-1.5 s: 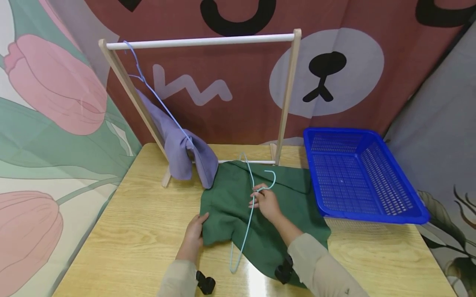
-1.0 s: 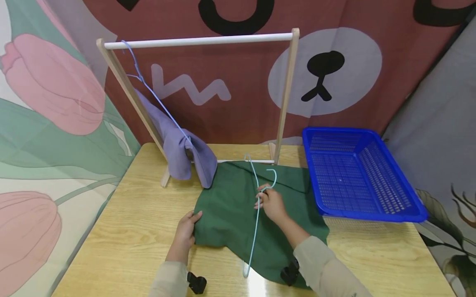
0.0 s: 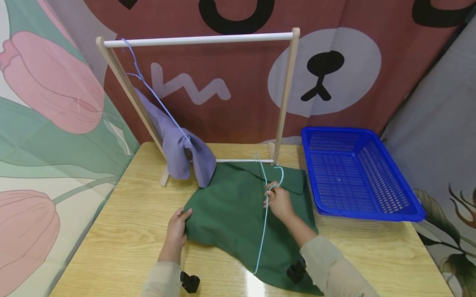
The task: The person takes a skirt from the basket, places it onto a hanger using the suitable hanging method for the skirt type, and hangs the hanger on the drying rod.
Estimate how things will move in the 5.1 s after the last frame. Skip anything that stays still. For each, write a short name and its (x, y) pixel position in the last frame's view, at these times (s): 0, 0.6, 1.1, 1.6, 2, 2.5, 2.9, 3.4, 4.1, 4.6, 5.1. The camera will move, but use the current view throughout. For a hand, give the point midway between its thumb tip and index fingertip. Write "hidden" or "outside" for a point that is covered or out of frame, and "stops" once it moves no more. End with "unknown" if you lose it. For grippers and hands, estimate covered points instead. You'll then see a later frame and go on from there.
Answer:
light blue wire hanger: (267, 207) (267, 206) (267, 204) (264, 203) (263, 202) (262, 200) (261, 199) (261, 197) (261, 195) (258, 193) (256, 192)
left hand: (195, 208) (192, 220) (191, 225) (201, 229) (215, 234) (232, 238) (240, 237) (249, 236) (258, 237) (259, 237) (260, 233)
right hand: (268, 190) (269, 189) (267, 187) (265, 185) (263, 184) (263, 182) (262, 179) (263, 176) (263, 173) (260, 171) (256, 169)

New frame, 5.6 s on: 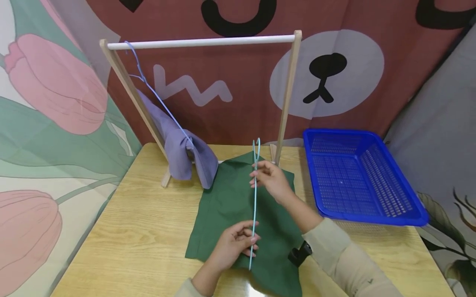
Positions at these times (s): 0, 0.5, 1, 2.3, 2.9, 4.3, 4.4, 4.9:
green skirt: (247, 214) (248, 211) (252, 209) (247, 195) (254, 193) (243, 182) (243, 181) (243, 177)
light blue wire hanger: (255, 192) (252, 187) (248, 181) (240, 153) (246, 150) (238, 129) (239, 128) (242, 123)
left hand: (260, 231) (257, 224) (251, 218) (243, 195) (245, 192) (234, 170) (234, 169) (233, 165)
right hand: (255, 169) (259, 167) (272, 156) (289, 130) (289, 114) (289, 98) stops

